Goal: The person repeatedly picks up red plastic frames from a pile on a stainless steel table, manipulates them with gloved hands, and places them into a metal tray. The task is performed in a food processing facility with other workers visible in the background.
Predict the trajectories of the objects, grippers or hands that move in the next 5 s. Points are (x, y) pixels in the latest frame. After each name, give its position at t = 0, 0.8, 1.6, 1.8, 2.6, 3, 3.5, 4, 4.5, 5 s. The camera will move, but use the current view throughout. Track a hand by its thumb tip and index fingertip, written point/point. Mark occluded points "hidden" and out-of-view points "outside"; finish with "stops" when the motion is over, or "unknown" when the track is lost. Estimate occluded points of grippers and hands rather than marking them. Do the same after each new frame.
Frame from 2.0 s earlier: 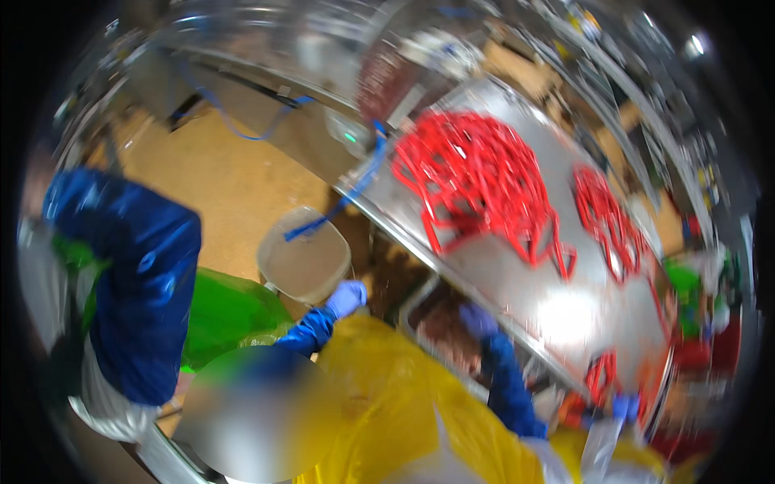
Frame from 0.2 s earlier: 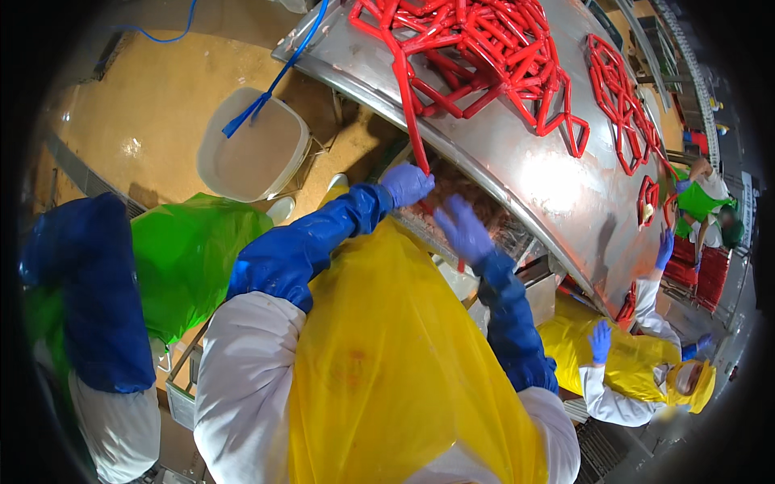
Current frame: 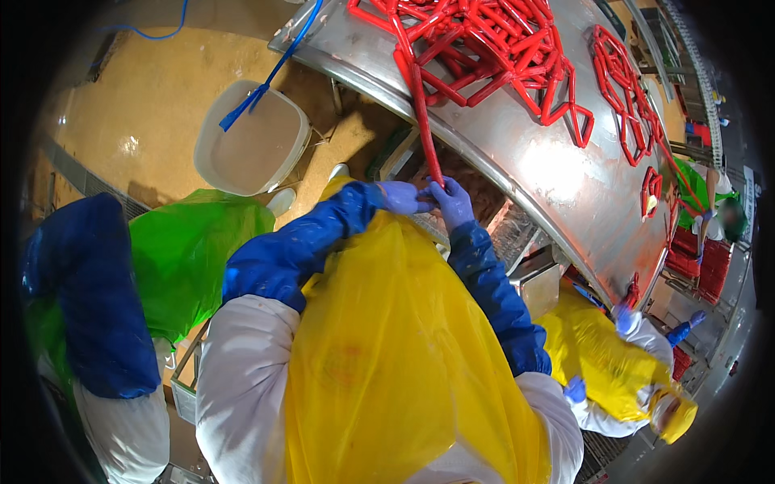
tangled chain of red sausages: (478, 46) (470, 16) (450, 7) (464, 13) (466, 11) (471, 13) (491, 28) (484, 30) (489, 26) (469, 18)
left hand: (430, 204)/(416, 205) (432, 139)/(433, 144) (439, 188)/(446, 166) (439, 122)/(441, 108) (430, 120)/(436, 116) (471, 112)/(470, 101) (465, 148)/(460, 138) (509, 177)/(497, 178) (521, 156)/(512, 162) (529, 145)/(520, 138)
right hand: (436, 182)/(431, 176) (444, 208)/(439, 217) (491, 168)/(480, 198) (627, 207)/(616, 227) (608, 199)/(607, 210) (631, 162)/(629, 161) (529, 179)/(524, 185) (499, 172)/(496, 181) (480, 186)/(482, 182) (517, 145)/(521, 135)

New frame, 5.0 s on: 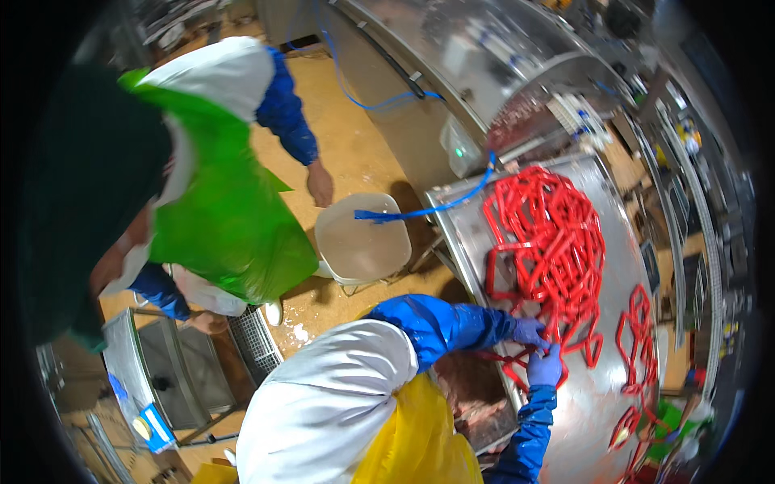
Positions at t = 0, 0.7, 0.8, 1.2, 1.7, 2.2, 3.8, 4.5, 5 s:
tangled chain of red sausages: (547, 248) (548, 247) (551, 248) (545, 245) (551, 251) (546, 251) (559, 279) (605, 393) (614, 425)
left hand: (545, 351)/(540, 346) (526, 339)/(514, 338) (537, 324)/(523, 325) (531, 327)/(519, 326) (503, 332)/(502, 334) (497, 349)/(504, 348) (567, 289)/(566, 270) (464, 168)/(458, 161) (445, 198)/(443, 199)
right hand: (536, 348)/(542, 343) (478, 375)/(480, 371) (470, 383)/(472, 382) (482, 378)/(484, 375) (502, 340)/(503, 336) (508, 347)/(502, 338) (557, 314)/(576, 308) (578, 406)/(584, 401) (477, 365)/(471, 375)

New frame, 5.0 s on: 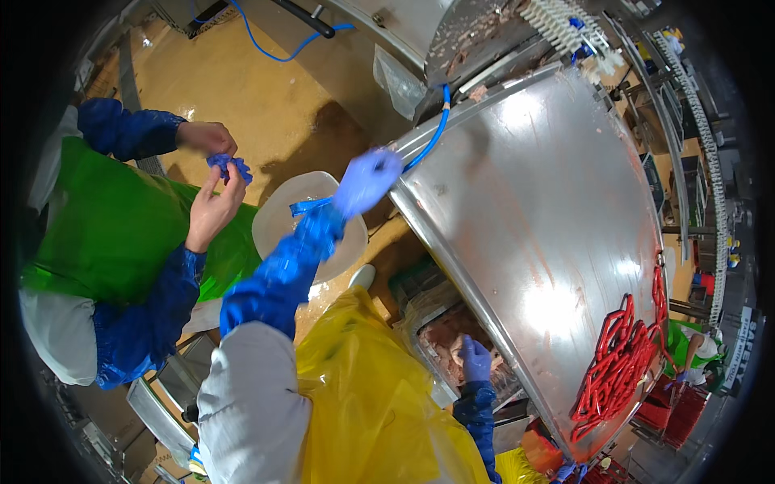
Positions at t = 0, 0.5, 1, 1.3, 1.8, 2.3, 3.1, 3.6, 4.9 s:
chain of red sausage links: hidden hidden hidden hidden hidden hidden (603, 109) (558, 175) (612, 378)
left hand: (392, 168)/(392, 167) (404, 374)/(420, 371) (346, 263)/(346, 252) (349, 252)/(339, 240) (351, 255)/(337, 243) (354, 254)/(343, 249) (403, 322)/(400, 326) (364, 330)/(359, 326) (510, 381)/(530, 368)
right hand: (467, 340)/(463, 348) (394, 332)/(388, 316) (463, 356)/(469, 351) (506, 326)/(510, 329) (507, 325)/(509, 329) (507, 325)/(514, 329) (507, 299)/(518, 294) (532, 203)/(548, 203) (536, 422)/(518, 421)

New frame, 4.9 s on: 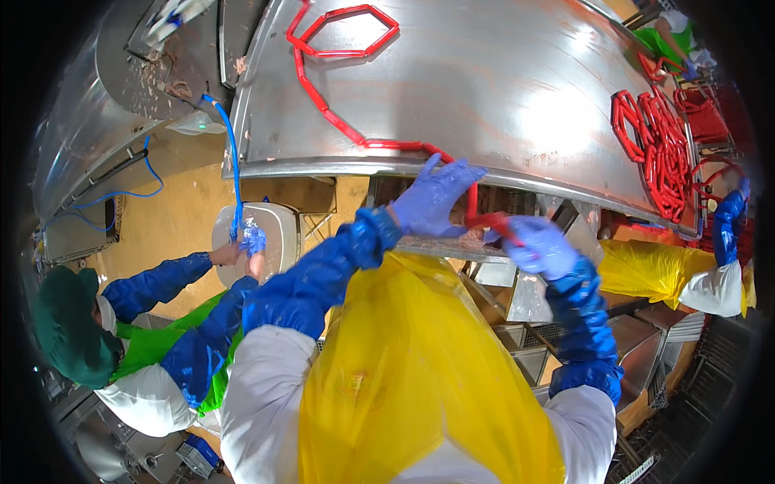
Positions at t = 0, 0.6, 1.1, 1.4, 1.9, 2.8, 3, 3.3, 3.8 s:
chain of red sausage links: (333, 85) (367, 56) (381, 66) (384, 56) (390, 77) (354, 59) (330, 66) (335, 63) (343, 56)
left hand: (464, 202)/(468, 173) (344, 100)/(343, 89) (452, 169)/(448, 157) (440, 165)/(432, 157) (465, 160)/(462, 171) (464, 152)/(458, 154) (452, 158)/(444, 165) (445, 147)/(440, 158) (446, 145)/(455, 155)
right hand: (519, 217)/(500, 231) (713, 147)/(703, 139) (515, 112)/(509, 123) (515, 84)/(513, 92) (465, 174)/(460, 180) (456, 158)/(455, 160) (451, 171)/(445, 170) (460, 177)/(451, 182) (432, 170)/(440, 169)

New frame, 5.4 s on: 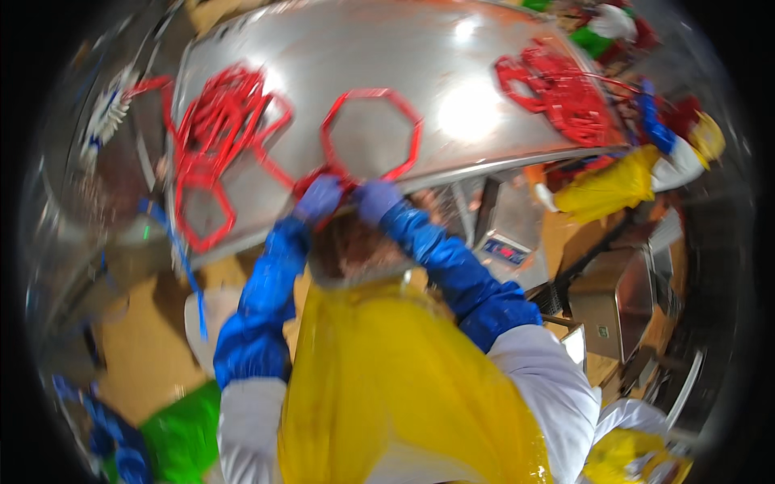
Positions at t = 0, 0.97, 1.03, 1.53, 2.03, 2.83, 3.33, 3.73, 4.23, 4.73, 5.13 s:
left hand: (340, 195)/(344, 193) (275, 173)/(260, 166) (242, 221)/(230, 218) (209, 327)/(207, 314) unknown
right hand: (346, 201)/(346, 199) (292, 102)/(290, 101) (254, 162)/(250, 159) (221, 292)/(215, 303) unknown

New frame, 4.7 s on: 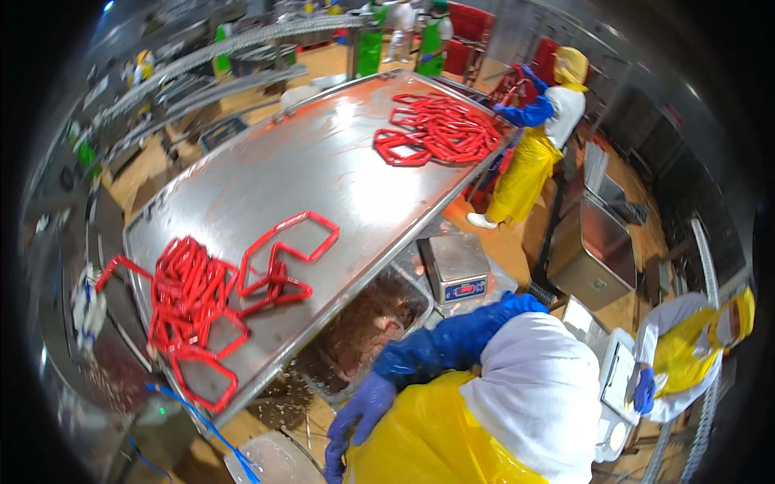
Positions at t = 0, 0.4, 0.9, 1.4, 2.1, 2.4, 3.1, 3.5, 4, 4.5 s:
left hand: (313, 425)/(327, 427) (284, 420)/(295, 422) (270, 440)/(280, 438) (297, 443)/(291, 451) (295, 445)/(283, 453) (286, 443)/(279, 446) (283, 426)/(290, 424) (293, 459)/(299, 465) (264, 443)/(267, 440) (174, 394)/(174, 403)
right hand: (349, 437)/(332, 442) (376, 338)/(386, 341) (330, 321)/(328, 319) (343, 288)/(342, 281) (308, 319)/(304, 304) (288, 291)/(287, 283) (312, 323)/(309, 317) (326, 311)/(321, 303) (327, 310)/(321, 302) (334, 307)/(327, 302)

